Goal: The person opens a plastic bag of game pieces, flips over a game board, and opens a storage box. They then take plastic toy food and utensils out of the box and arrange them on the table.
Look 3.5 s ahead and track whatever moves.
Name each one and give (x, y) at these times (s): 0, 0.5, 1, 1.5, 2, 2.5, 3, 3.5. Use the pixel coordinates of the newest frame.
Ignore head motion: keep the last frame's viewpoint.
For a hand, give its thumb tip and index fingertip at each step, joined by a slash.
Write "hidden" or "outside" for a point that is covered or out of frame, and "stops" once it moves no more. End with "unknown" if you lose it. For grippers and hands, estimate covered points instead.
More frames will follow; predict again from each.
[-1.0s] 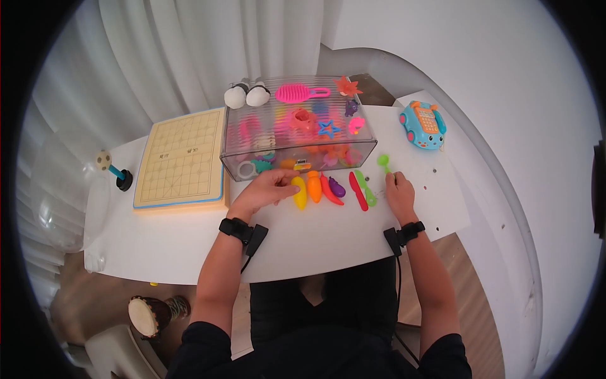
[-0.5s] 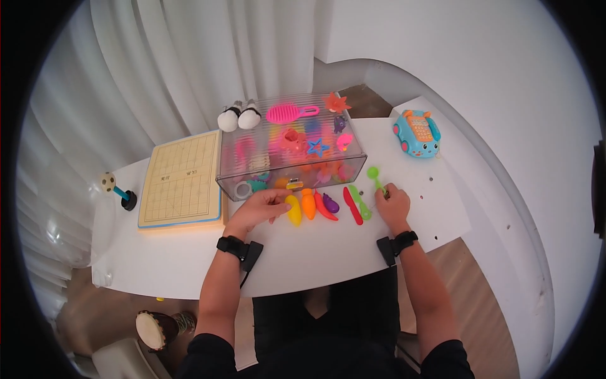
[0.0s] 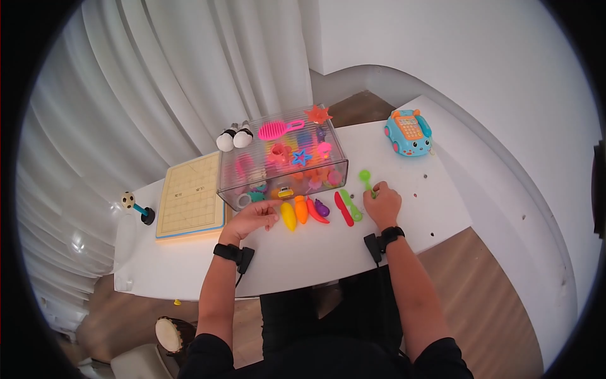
red-orange plastic sea creature toy: (278, 153) (279, 152) (284, 142) (300, 137) stops
left hand: (278, 216)/(283, 204) (281, 159)/(273, 140) (291, 150)/(284, 138) (304, 146)/(299, 128) (300, 162)/(293, 146) (306, 165)/(300, 151) (282, 162)/(278, 154) (288, 203)/(283, 193)

